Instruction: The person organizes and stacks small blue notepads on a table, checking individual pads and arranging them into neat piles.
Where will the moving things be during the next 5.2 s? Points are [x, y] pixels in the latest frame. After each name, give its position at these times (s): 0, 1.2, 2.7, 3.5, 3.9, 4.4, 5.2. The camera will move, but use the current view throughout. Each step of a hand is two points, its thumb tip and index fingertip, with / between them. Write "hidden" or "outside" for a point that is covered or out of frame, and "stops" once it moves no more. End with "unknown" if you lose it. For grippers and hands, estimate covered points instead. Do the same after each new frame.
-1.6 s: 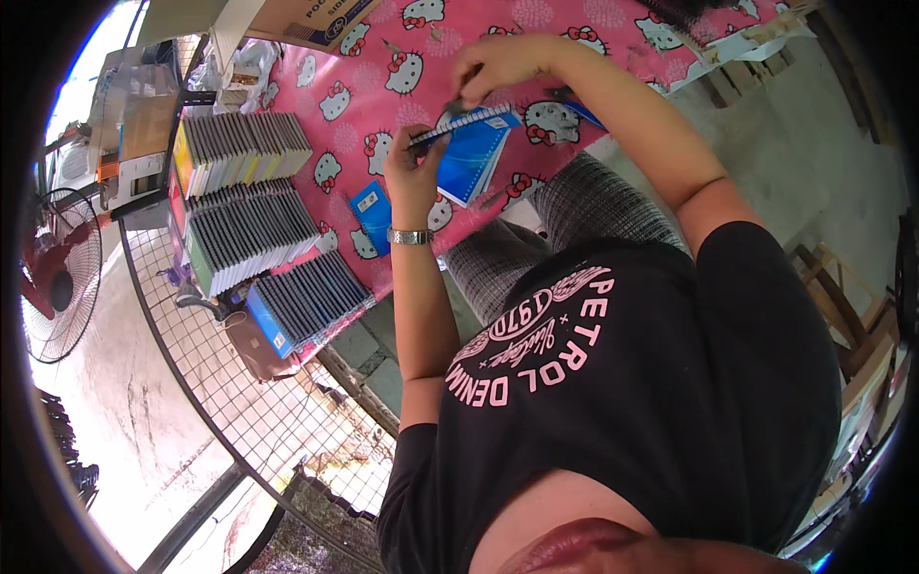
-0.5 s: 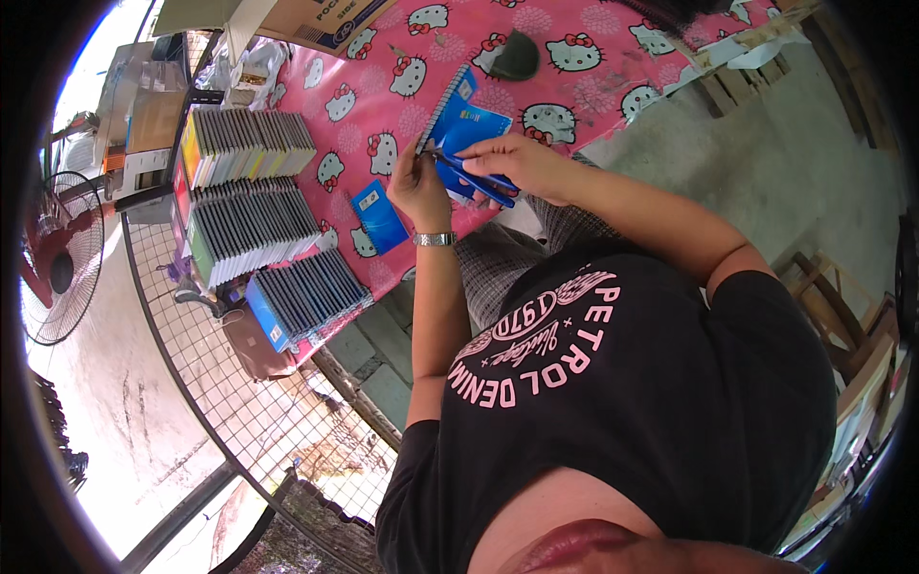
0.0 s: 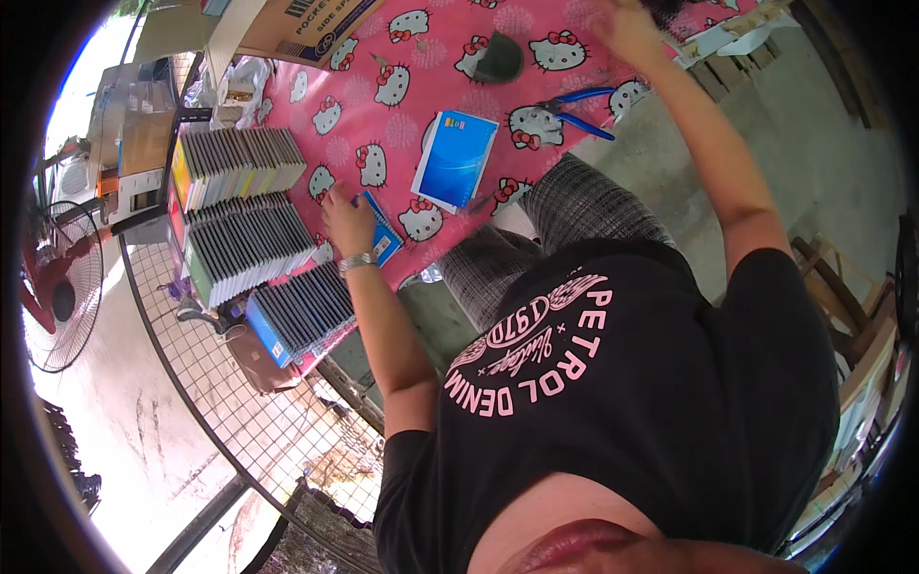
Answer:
dark green rubber pad: [498, 59] [498, 59] [494, 69] [462, 111] [436, 119] [428, 130] [530, 45]
small blue notepad: [455, 158] [414, 162] [424, 167] [453, 151] [448, 144] [447, 140] [438, 133]
left hand: [355, 190]/[345, 183] [447, 143]/[437, 132] [466, 156]/[456, 141] [470, 152]/[442, 139] [439, 156]/[420, 141] [429, 154]/[415, 145] [421, 154]/[414, 150]
right hand: [593, 30]/[593, 6] [472, 136]/[456, 119] [493, 78]/[488, 59] [490, 134]/[461, 129] [463, 128]/[438, 126] [454, 130]/[429, 123] [573, 127]/[567, 75]

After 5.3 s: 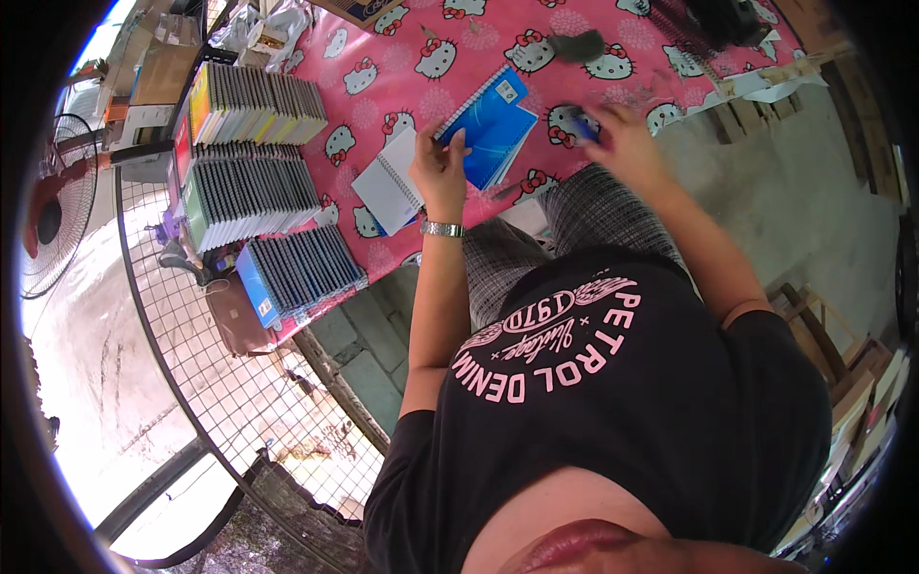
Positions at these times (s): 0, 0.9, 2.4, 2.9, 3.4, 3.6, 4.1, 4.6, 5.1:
dark green rubber pad: [576, 47] [576, 47] [576, 47] [576, 47] [576, 47] [576, 47] [576, 47] [511, 104] [487, 115]
blue-handled pliers: [583, 128] [554, 96] [583, 93] stops
small blue notepad: [482, 112] [360, 178] [387, 194] stops
small blue notepad: [495, 151] [495, 151] [496, 126] [469, 131] [466, 133] [470, 129] [477, 137] [500, 138] [492, 135]
left hand: [454, 134]/[448, 129] [360, 202]/[362, 201] [508, 158]/[503, 142] [477, 135]/[475, 118] [490, 131]/[480, 125] [491, 131]/[483, 118] [499, 138]/[492, 124] [503, 147]/[482, 131] [462, 149]/[451, 131]
right hand: [585, 146]/[586, 101] [536, 100]/[530, 67] [663, 33]/[665, 27] [526, 104]/[508, 92] [526, 120]/[512, 110] [519, 126]/[508, 108] [524, 80]/[532, 66] [528, 113]/[498, 111] [513, 121]/[485, 119]

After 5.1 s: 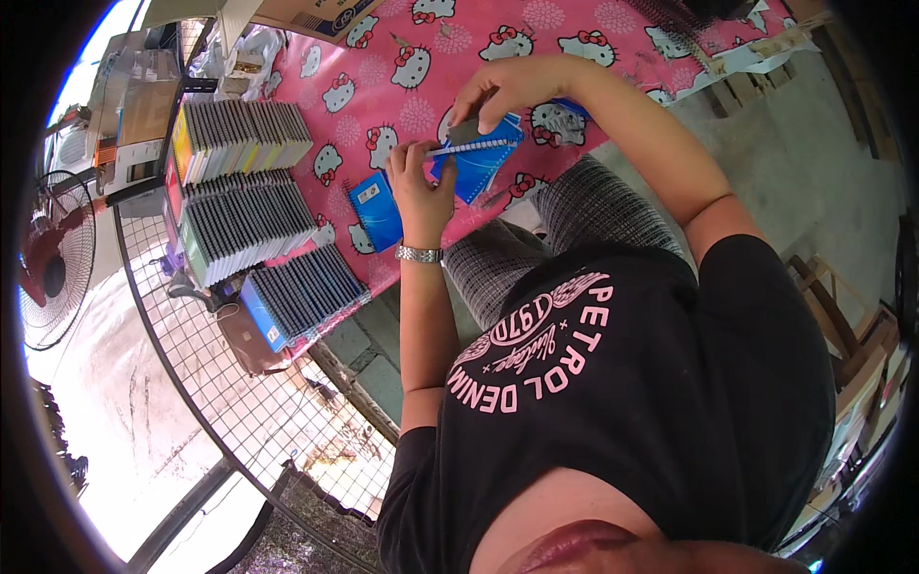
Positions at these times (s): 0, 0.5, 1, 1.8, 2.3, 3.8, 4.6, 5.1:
dark green rubber pad: [464, 132] [443, 128] [514, 56] [527, 49] stops
small blue notepad: [474, 148] [470, 146] [467, 134] [438, 148] [454, 145] [377, 210] stops
small blue notepad: [475, 175] [475, 175] [475, 175] [475, 175] [475, 175] [475, 175] [447, 144] [446, 146]
left hand: [447, 162]/[433, 146] [448, 160]/[432, 146] [430, 152]/[421, 142] [431, 155]/[406, 140] [429, 156]/[424, 152] [449, 156]/[434, 142] [478, 129]/[456, 131] [494, 127]/[472, 124]
right hand: [492, 134]/[464, 133] [471, 134]/[443, 133] [517, 76]/[501, 37] [431, 147]/[430, 141] [454, 130]/[434, 108] [668, 22]/[678, 14] [497, 117]/[480, 104] [493, 115]/[487, 116]

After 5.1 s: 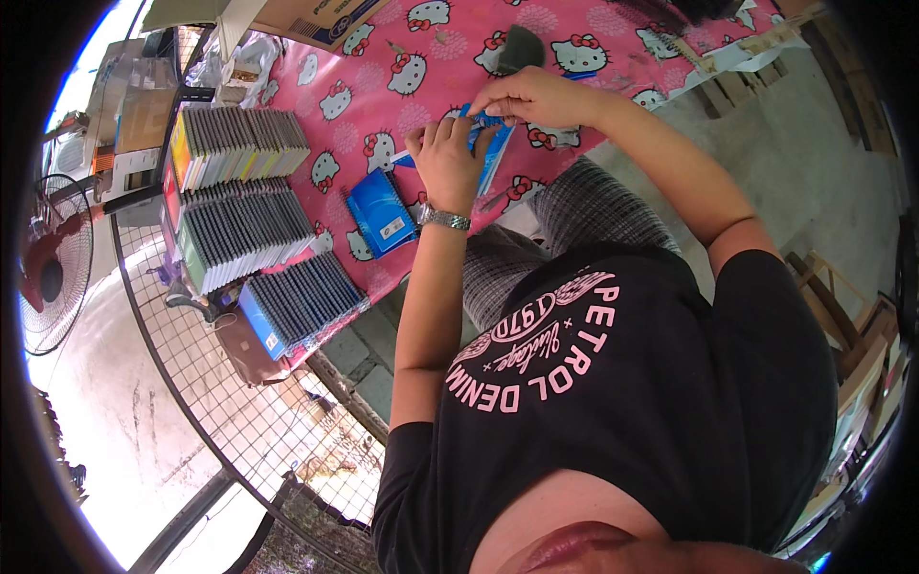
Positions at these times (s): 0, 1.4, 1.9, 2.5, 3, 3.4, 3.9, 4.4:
dark green rubber pad: [521, 50] [496, 97] [457, 122] [437, 126] [441, 105] stops
small blue notepad: [444, 145] [468, 140] [468, 139] [468, 138] [467, 133] [442, 146] [441, 151] [412, 122]
left hand: [491, 128]/[469, 125] [457, 150]/[440, 137] [449, 151]/[436, 138] [444, 150]/[428, 137] [433, 145]/[417, 132] [431, 145]/[431, 147] [438, 155]/[435, 152] [399, 171]/[384, 155]
right hand: [490, 116]/[484, 117] [506, 116]/[479, 112] [486, 119]/[456, 117] [463, 123]/[437, 123] [463, 123]/[450, 115] [458, 139]/[436, 123] [441, 141]/[450, 133] [414, 162]/[422, 154]

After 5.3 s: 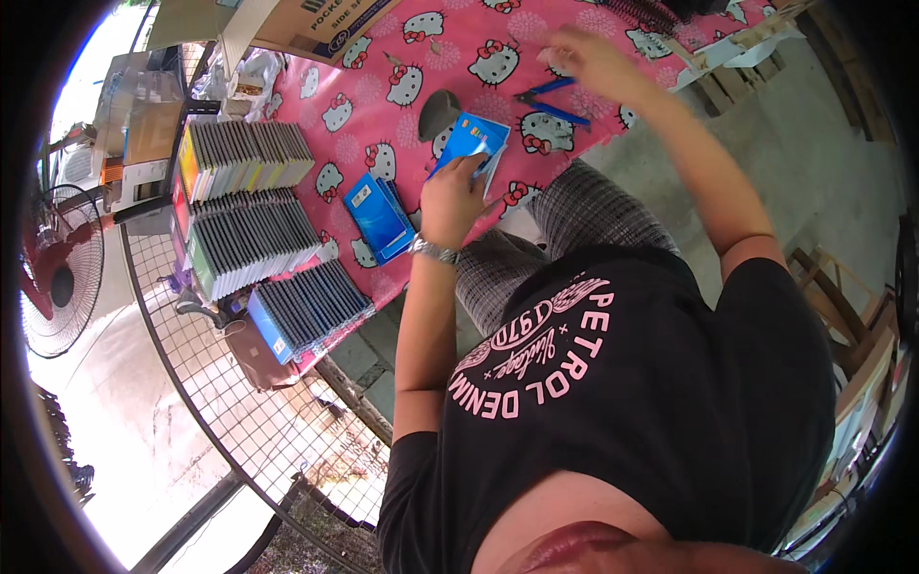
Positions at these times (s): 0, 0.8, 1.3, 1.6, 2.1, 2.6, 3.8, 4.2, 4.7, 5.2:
dark green rubber pad: [438, 113] [438, 113] [438, 113] [438, 113] [445, 111] [462, 102] [499, 125] [462, 136] [511, 121] [481, 111]
small blue notepad: [468, 149] [442, 155] [443, 156] [447, 159] [445, 164] [443, 166] [467, 160] [482, 152] [482, 151] [472, 135]
left hand: [475, 173]/[475, 155] [470, 148]/[460, 139] [476, 147]/[466, 134] [486, 152]/[476, 139] [488, 159]/[485, 147] [493, 166]/[482, 146] [480, 166]/[462, 150] [454, 172]/[444, 152] [472, 179]/[466, 153] [461, 140]/[448, 126]
right hand: [552, 57]/[543, 45] [503, 124]/[481, 123] [509, 136]/[490, 131] [490, 135]/[480, 120] [468, 105]/[440, 108] [481, 111]/[481, 99] [510, 136]/[482, 143] [472, 131]/[457, 132] [524, 120]/[509, 112] [501, 104]/[486, 99]

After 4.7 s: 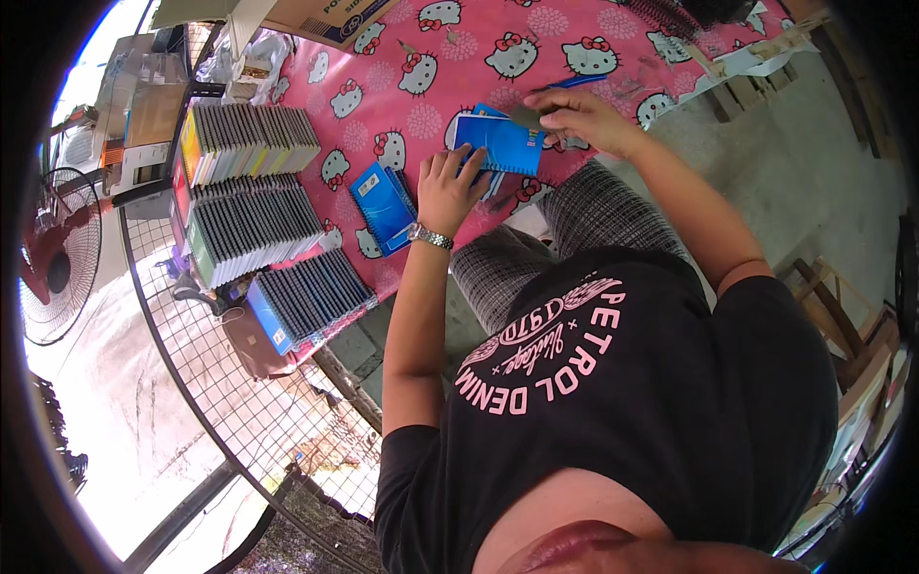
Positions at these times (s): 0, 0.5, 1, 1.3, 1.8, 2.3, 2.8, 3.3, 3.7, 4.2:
dark green rubber pad: [528, 116] [499, 104] [482, 86] [474, 107] [495, 60] [515, 55] stops
small blue notepad: [497, 145] [489, 128] [491, 120] [486, 122] [479, 112] [451, 104] [370, 182] [377, 212] stops
small blue notepad: [483, 162] [483, 162] [483, 162] [483, 162] [483, 162] [483, 162] [483, 162] [493, 135] [484, 144] [482, 152]
left hand: [484, 172]/[480, 146] [476, 133]/[463, 118] [479, 129]/[460, 115] [471, 128]/[455, 117] [454, 126]/[451, 124] [440, 132]/[435, 122] [337, 189]/[335, 176] [503, 164]/[493, 148] [495, 174]/[492, 150] [469, 183]/[475, 160]
right hand: [542, 116]/[526, 107] [520, 99]/[504, 92] [497, 90]/[489, 92] [488, 96]/[481, 97] [477, 77]/[465, 57] [444, 134]/[449, 126] [525, 28]/[532, 21] [617, 21]/[614, 7] [535, 93]/[528, 80] [515, 131]/[497, 120]

